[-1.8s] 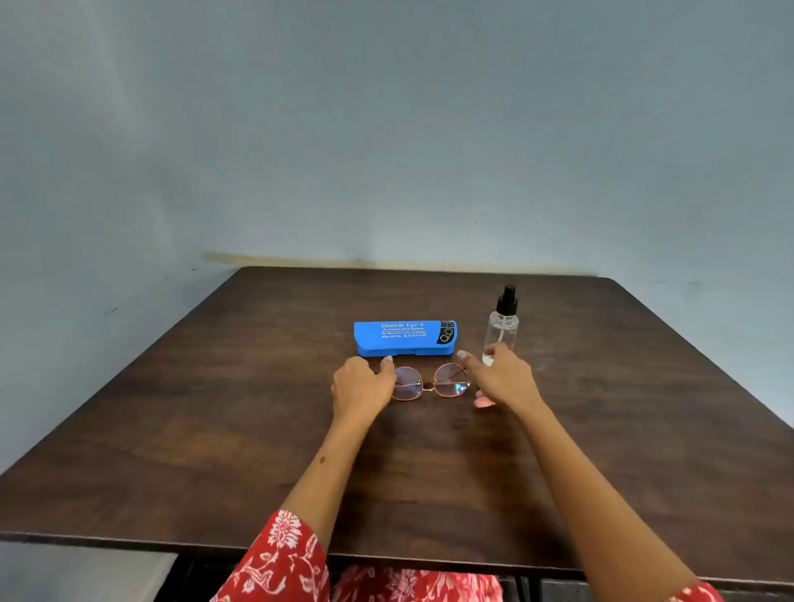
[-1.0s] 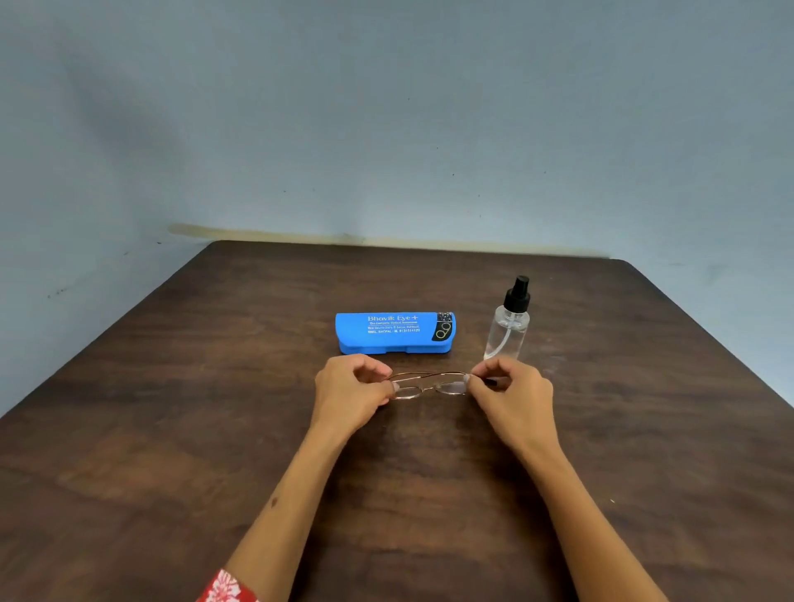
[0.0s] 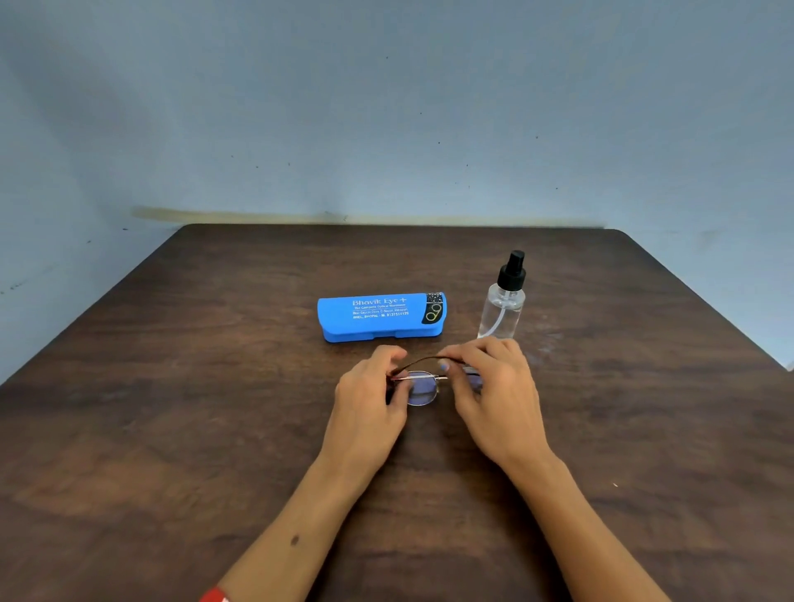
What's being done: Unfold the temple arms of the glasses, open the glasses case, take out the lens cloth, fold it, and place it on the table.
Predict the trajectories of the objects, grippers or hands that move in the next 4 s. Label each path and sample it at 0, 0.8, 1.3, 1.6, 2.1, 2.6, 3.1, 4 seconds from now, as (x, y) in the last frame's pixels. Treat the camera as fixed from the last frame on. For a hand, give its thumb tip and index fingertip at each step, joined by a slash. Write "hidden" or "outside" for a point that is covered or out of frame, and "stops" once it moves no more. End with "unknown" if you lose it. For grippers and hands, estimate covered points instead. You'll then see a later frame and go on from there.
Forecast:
metal-framed glasses: (440, 379) (455, 386) (477, 388) stops
blue glasses case: (382, 317) (382, 317) (382, 317) (382, 317) (382, 317) (382, 317) (328, 325) (324, 315)
left hand: (407, 381)/(407, 349) (418, 376)/(421, 373) (424, 375)/(425, 375) (440, 385)/(422, 363) (347, 331)/(324, 285) (347, 353)/(307, 285) (305, 354)/(287, 305) (307, 354)/(267, 278)
right hand: (448, 361)/(441, 350) (534, 325)/(526, 314) (556, 329)/(545, 324) (570, 343)/(563, 315) (337, 297)/(319, 264) (358, 343)/(376, 281) (308, 343)/(317, 305) (355, 270)/(360, 249)

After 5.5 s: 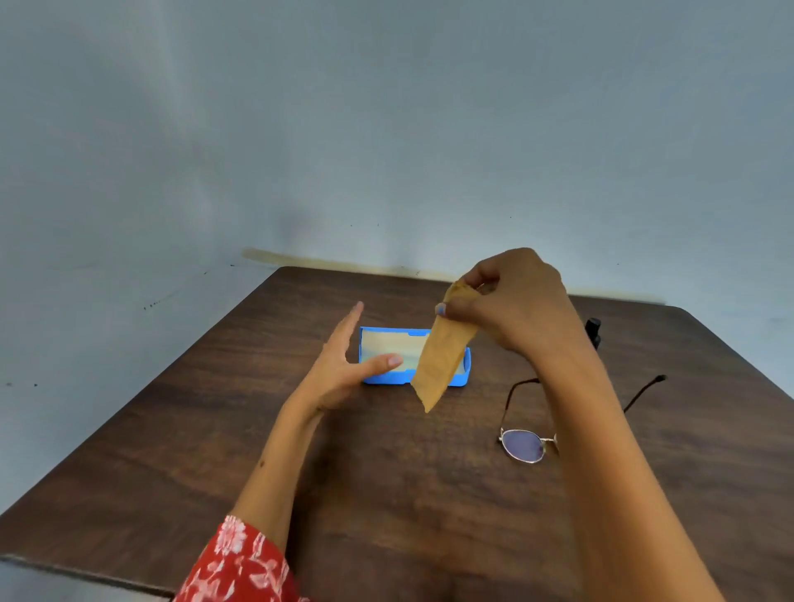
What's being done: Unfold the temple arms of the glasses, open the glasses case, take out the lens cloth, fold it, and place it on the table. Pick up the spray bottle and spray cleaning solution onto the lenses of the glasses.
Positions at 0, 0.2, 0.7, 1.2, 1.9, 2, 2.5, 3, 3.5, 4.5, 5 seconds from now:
yellow lens cloth: (444, 348) (477, 408) (523, 537) (524, 546) (526, 545) (523, 547) (512, 545) (509, 548) (496, 537) stops
clear spray bottle with black nozzle: (593, 335) (593, 335) (593, 335) (593, 335) (593, 335) (593, 335) (593, 335) (593, 335) (593, 335) (593, 335) (636, 358)
left hand: (406, 361)/(365, 302) (489, 420)/(474, 381) (528, 534)/(547, 519) (527, 529)/(534, 517) (518, 528)/(526, 508) (514, 529)/(523, 508) (512, 560)/(507, 514) (484, 534)/(506, 527) (489, 528)/(497, 507) unknown
right hand: (438, 304)/(450, 299) (453, 351)/(466, 351) (540, 431)/(556, 442) (531, 549)/(514, 531) (537, 517)/(515, 499) (534, 519)/(514, 503) (523, 550)/(516, 495) (520, 539)/(509, 538) (498, 544)/(491, 525) unknown

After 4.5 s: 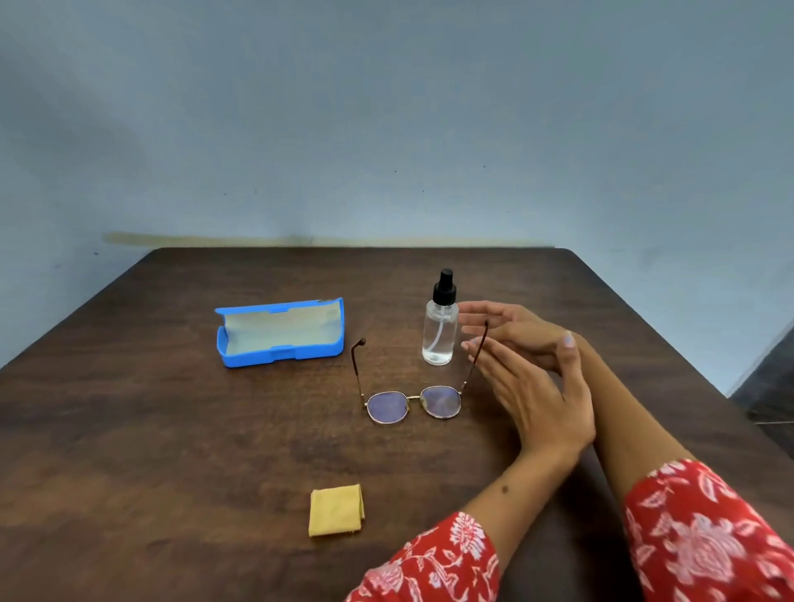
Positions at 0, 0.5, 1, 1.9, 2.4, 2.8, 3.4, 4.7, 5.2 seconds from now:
metal-framed glasses: (413, 397) (413, 397) (413, 397) (414, 398) (419, 374) (405, 358) (394, 335) (374, 322) (373, 324)
clear spray bottle with black nozzle: (440, 319) (485, 322) (532, 325) (465, 425) (471, 385) (443, 373) (409, 371) (491, 321) (479, 320)

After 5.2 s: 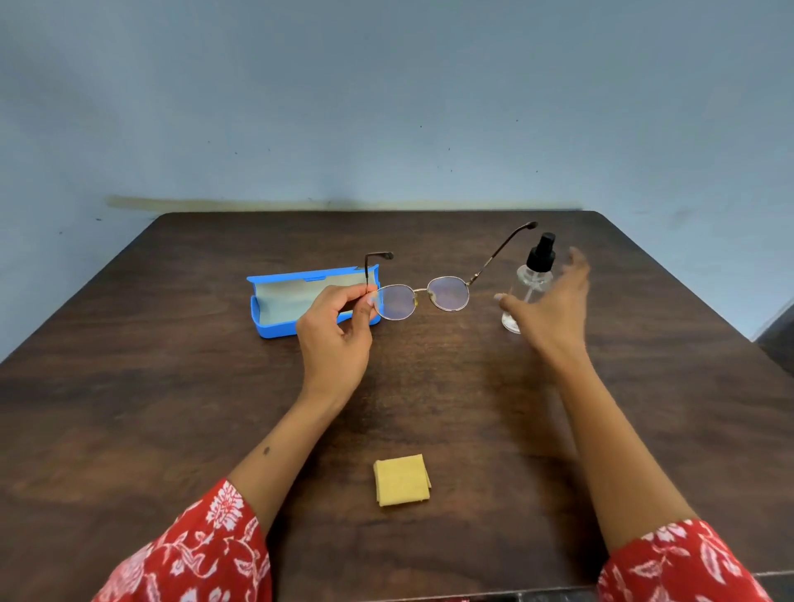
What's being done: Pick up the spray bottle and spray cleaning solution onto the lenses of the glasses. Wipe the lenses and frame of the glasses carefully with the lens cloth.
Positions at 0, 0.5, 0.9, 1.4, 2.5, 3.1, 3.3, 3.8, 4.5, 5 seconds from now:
metal-framed glasses: (422, 292) (426, 305) (433, 331) (420, 339) (419, 328) (417, 327) (417, 328) (414, 323) stops
yellow lens cloth: (402, 480) (400, 482) (435, 381) (430, 332) (401, 344) (405, 344) (403, 342) (397, 341) (394, 339) (386, 341)
left hand: (366, 294)/(372, 284) (376, 313)/(379, 299) (389, 338)/(393, 327) (389, 340)/(390, 324) (381, 346)/(381, 334) (379, 343)/(377, 331) (377, 341)/(377, 332) (376, 338)/(374, 325) stops
right hand: (503, 294)/(559, 257) (383, 479)/(397, 436) (426, 376)/(434, 361) (420, 337)/(417, 315) (403, 365)/(391, 348) (408, 383)/(398, 355) (406, 382)/(394, 350) (401, 384)/(392, 352) (402, 369)/(394, 350) (398, 372)/(386, 350)

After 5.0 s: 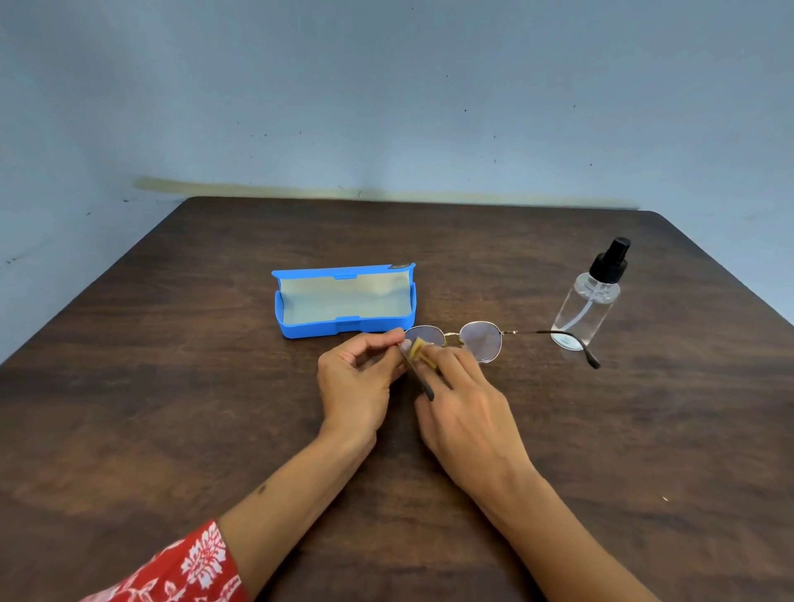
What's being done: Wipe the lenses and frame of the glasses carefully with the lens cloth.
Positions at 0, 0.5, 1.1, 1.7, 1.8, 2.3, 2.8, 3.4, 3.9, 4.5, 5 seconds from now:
yellow lens cloth: (421, 351) (431, 333) (435, 332) (434, 328) (425, 337) (438, 331) (426, 337) (431, 331) (425, 337) (435, 328) (427, 335)
right hand: (433, 388)/(420, 360) (441, 374)/(433, 343) (444, 380)/(438, 344) (440, 367)/(435, 337) (439, 366)/(425, 344) (447, 376)/(442, 344) (439, 370)/(429, 347) (444, 371)/(434, 340) (438, 373)/(425, 344) (449, 371)/(439, 338) (442, 375)/(431, 342)

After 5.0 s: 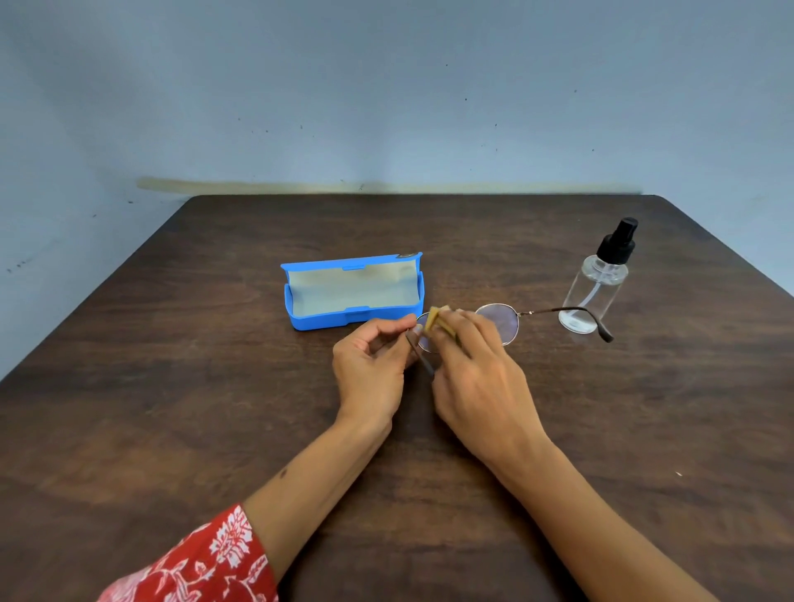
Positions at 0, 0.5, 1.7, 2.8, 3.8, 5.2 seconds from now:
yellow lens cloth: (437, 320) (433, 324) (443, 311) (436, 317) (430, 321) (428, 337)
right hand: (453, 359)/(440, 327) (449, 361)/(436, 331) (455, 361)/(448, 325) (454, 359)/(440, 327) (451, 357)/(436, 331) (447, 377)/(431, 346)

